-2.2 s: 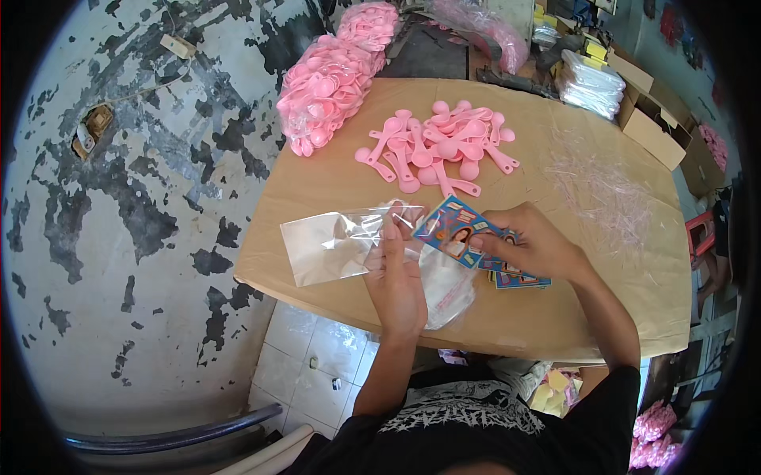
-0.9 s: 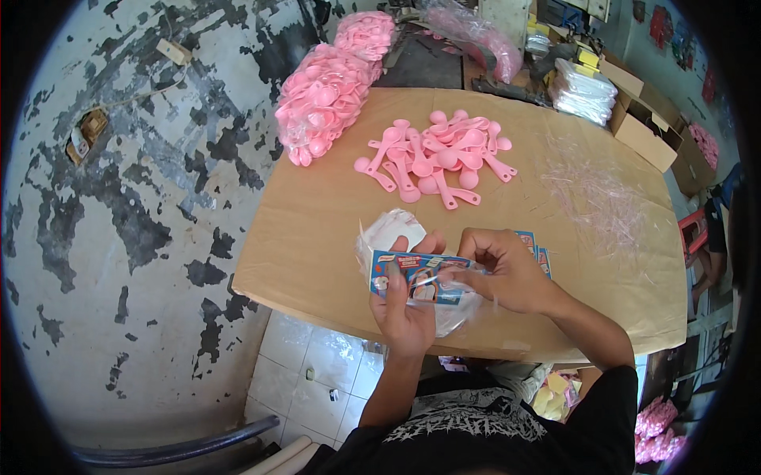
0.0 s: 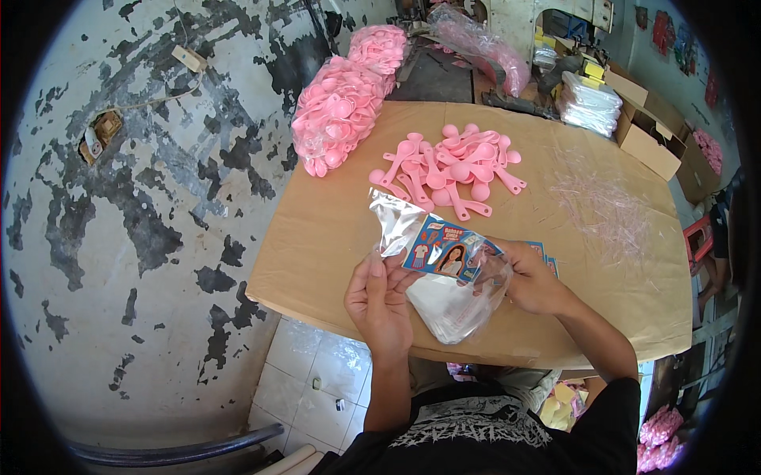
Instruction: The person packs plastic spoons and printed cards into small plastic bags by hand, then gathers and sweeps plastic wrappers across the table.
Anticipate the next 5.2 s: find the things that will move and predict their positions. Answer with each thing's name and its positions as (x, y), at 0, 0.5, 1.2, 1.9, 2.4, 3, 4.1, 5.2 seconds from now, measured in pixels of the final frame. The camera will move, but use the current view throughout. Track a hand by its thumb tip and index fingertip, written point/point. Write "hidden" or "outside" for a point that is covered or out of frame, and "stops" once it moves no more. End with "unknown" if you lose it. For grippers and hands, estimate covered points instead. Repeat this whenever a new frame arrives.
clear plastic bag: (438, 241) (429, 306) (390, 264) (422, 252) (447, 251) (521, 195) (522, 207) (463, 209)
blue printed card with yellow back: (446, 249) (403, 310) (364, 280) (397, 259) (424, 259) (510, 201) (516, 235) (463, 225)
pink plastic spoon: (454, 198) (454, 198) (457, 199) (453, 238) (450, 245) (513, 198) (537, 202) (475, 187)
left hand: (372, 276)/(385, 245) (450, 315)/(412, 252) (380, 268)/(354, 251) (388, 255)/(383, 228) (405, 252)/(408, 228) outside/(328, 363) (515, 207)/(524, 200) (448, 157)/(462, 154)
right hand: (477, 258)/(461, 259) (445, 289)/(444, 281) (466, 207)/(475, 204) (474, 247)/(463, 234) (493, 280)/(489, 237) (540, 166)/(547, 167) (530, 159)/(522, 132) (573, 143)/(567, 142)

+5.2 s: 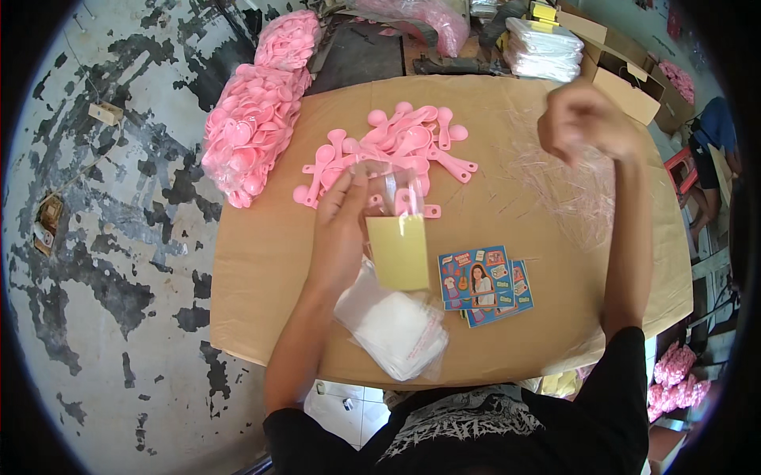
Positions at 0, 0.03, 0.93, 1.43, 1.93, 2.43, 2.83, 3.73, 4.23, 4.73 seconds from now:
clear plastic bag: (395, 232) (393, 229) (403, 231) (410, 232) (405, 251) (438, 259) hidden hidden hidden hidden
blue printed card with yellow back: (398, 252) (395, 249) (403, 246) (411, 241) (405, 263) (441, 273) hidden hidden hidden hidden
pink plastic spoon: (404, 203) (401, 201) (411, 192) (410, 185) (413, 206) (449, 214) hidden hidden hidden hidden
clear plastic bag: hidden hidden hidden hidden hidden hidden (359, 329) (366, 293) (329, 172) (323, 179)
blue printed card with yellow back: (474, 277) (474, 277) (474, 277) (474, 277) (474, 277) (474, 277) (474, 277) (474, 277) (476, 269) (439, 180)
left hand: (361, 173)/(384, 159) (359, 171)/(382, 158) (367, 177)/(392, 158) (377, 187)/(394, 171) (363, 214)/(379, 213) (408, 241)/(389, 209) (336, 236)/(345, 226) (373, 291)/(390, 260) (356, 162)/(367, 145) (358, 172)/(356, 164)
right hand: (532, 118)/(522, 115) (532, 130)/(520, 124) (418, 195)/(405, 179) (441, 183)/(418, 179) (453, 207)/(433, 212) (454, 251)/(433, 201) (473, 308)/(470, 276) (419, 272)/(419, 269) (478, 269)/(477, 243) (449, 186)/(441, 186)

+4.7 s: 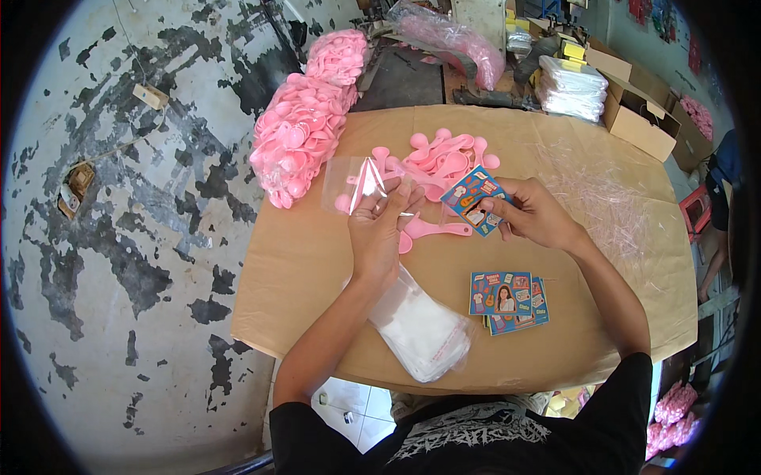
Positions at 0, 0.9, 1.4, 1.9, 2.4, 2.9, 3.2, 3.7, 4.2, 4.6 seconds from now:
clear plastic bag: (375, 188) (380, 191) (395, 194) (428, 206) (448, 209) (423, 219) (385, 210) (373, 186) (371, 187) (488, 163)
blue printed card with yellow back: (478, 199) (477, 195) (472, 196) (465, 217) (456, 212) (409, 217) (362, 210) (352, 189) (348, 194) (461, 166)
pink plastic spoon: (436, 228) (436, 228) (436, 228) (436, 228) (436, 228) (436, 228) (436, 228) (438, 228) (470, 175) (487, 170)
left hand: (406, 185)/(402, 179) (407, 188)/(402, 181) (413, 191)/(404, 181) (428, 196)/(430, 189) (455, 216)/(454, 192) (436, 219)/(427, 172) (409, 209)/(392, 171) (384, 184)/(365, 156) (378, 187)/(365, 155) (407, 189)/(414, 158)
right hand: (485, 206)/(477, 207) (482, 206)/(478, 202) (478, 207)/(475, 208) (471, 224)/(465, 219) (465, 218)/(460, 218) (435, 207)/(435, 212) (452, 179)/(438, 198) (450, 226)/(454, 217) (501, 171)/(494, 180) (539, 147)/(523, 145)

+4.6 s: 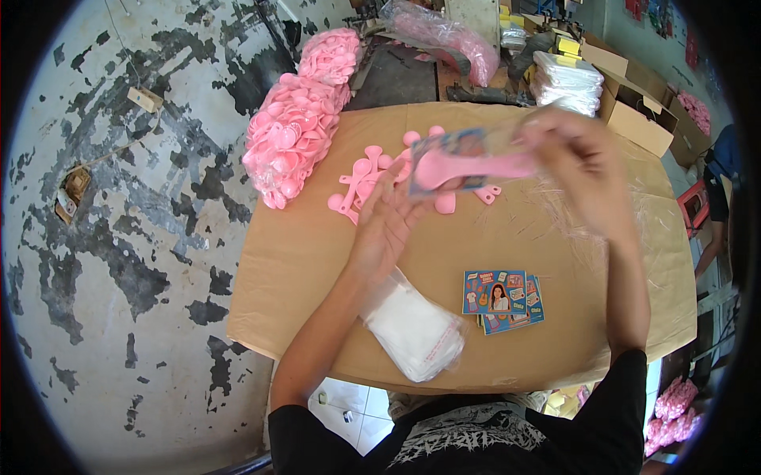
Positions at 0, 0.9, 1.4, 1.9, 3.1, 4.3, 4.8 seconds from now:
clear plastic bag: (473, 158) (443, 245) (432, 266) (431, 222) (445, 233) (445, 249) hidden
blue printed card with yellow back: (448, 163) (446, 274) (416, 296) (432, 247) (448, 244) (444, 261) hidden
pink plastic spoon: (476, 166) (428, 236) (424, 222) (420, 208) (428, 204) (436, 211) hidden
left hand: (397, 186)/(406, 155) (418, 202)/(439, 187) (437, 216)/(441, 206) (404, 169)/(426, 162) (410, 188)/(431, 176) (431, 251)/(426, 219) (371, 338)/(372, 318)
right hand: (529, 141)/(513, 140) (456, 181)/(449, 167) (453, 202)/(454, 190) (578, 168)/(572, 165) (461, 196)/(443, 185) (474, 211)/(454, 190) (517, 324)/(511, 300)

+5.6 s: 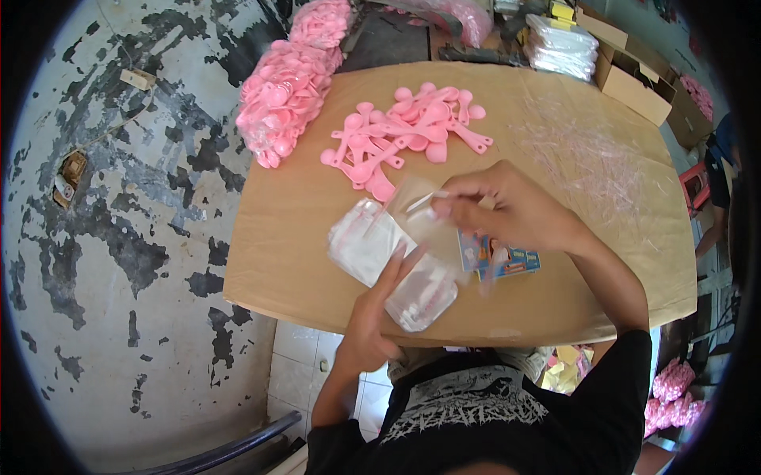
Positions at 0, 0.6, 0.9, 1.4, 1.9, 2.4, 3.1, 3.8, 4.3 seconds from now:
clear plastic bag: (438, 228) (383, 234) (345, 228) (383, 222) (353, 234) (373, 267) (322, 243) (322, 245) (491, 204)
blue printed card with yellow back: (490, 248) (476, 209) (441, 214) (415, 231) (378, 231) (351, 275) (293, 262) (306, 253) (462, 206)
pink plastic spoon: hidden hidden hidden hidden hidden hidden hidden (422, 205) (499, 206)
left hand: (423, 302)/(419, 257) (375, 228)/(370, 211) (360, 221)/(355, 207) (411, 236)/(408, 215) (363, 255)/(370, 225) (394, 266)/(363, 216) (318, 250)/(287, 229) (309, 249)/(295, 224) (337, 261)/(334, 198)
right hand: (446, 218)/(443, 222) (490, 205)/(491, 201) (466, 207)/(457, 205) (443, 234)/(435, 227) (403, 236)/(403, 228) (386, 249)/(399, 245) (411, 134)/(414, 127) (448, 203)/(428, 185) (545, 131)/(549, 130)

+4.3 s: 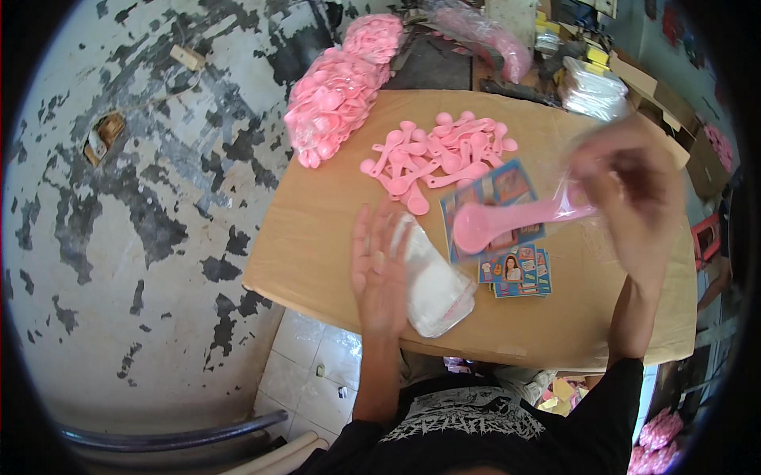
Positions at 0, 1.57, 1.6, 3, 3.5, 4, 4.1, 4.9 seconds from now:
clear plastic bag: (517, 208) (468, 282) (466, 278) (485, 209) (474, 219) (486, 214) (490, 211) hidden
blue printed card with yellow back: (492, 213) (466, 310) (464, 305) (486, 220) (471, 230) (484, 226) (487, 225) hidden
pink plastic spoon: (521, 217) (459, 285) (452, 280) (475, 172) (472, 185) (478, 179) (479, 178) hidden
left hand: (370, 256)/(370, 201) (450, 255)/(463, 237) (447, 246)/(462, 229) (456, 163)/(473, 154) (453, 175)/(469, 178) (474, 210)/(464, 185) (475, 215)/(465, 185) (419, 321)/(421, 298)
right hand: (563, 159)/(566, 159) (497, 202)/(506, 193) (513, 181)/(524, 177) (501, 168)/(488, 159) (515, 200)/(504, 197) (521, 175)/(506, 163) (505, 190)/(489, 164) (444, 267)/(454, 261)

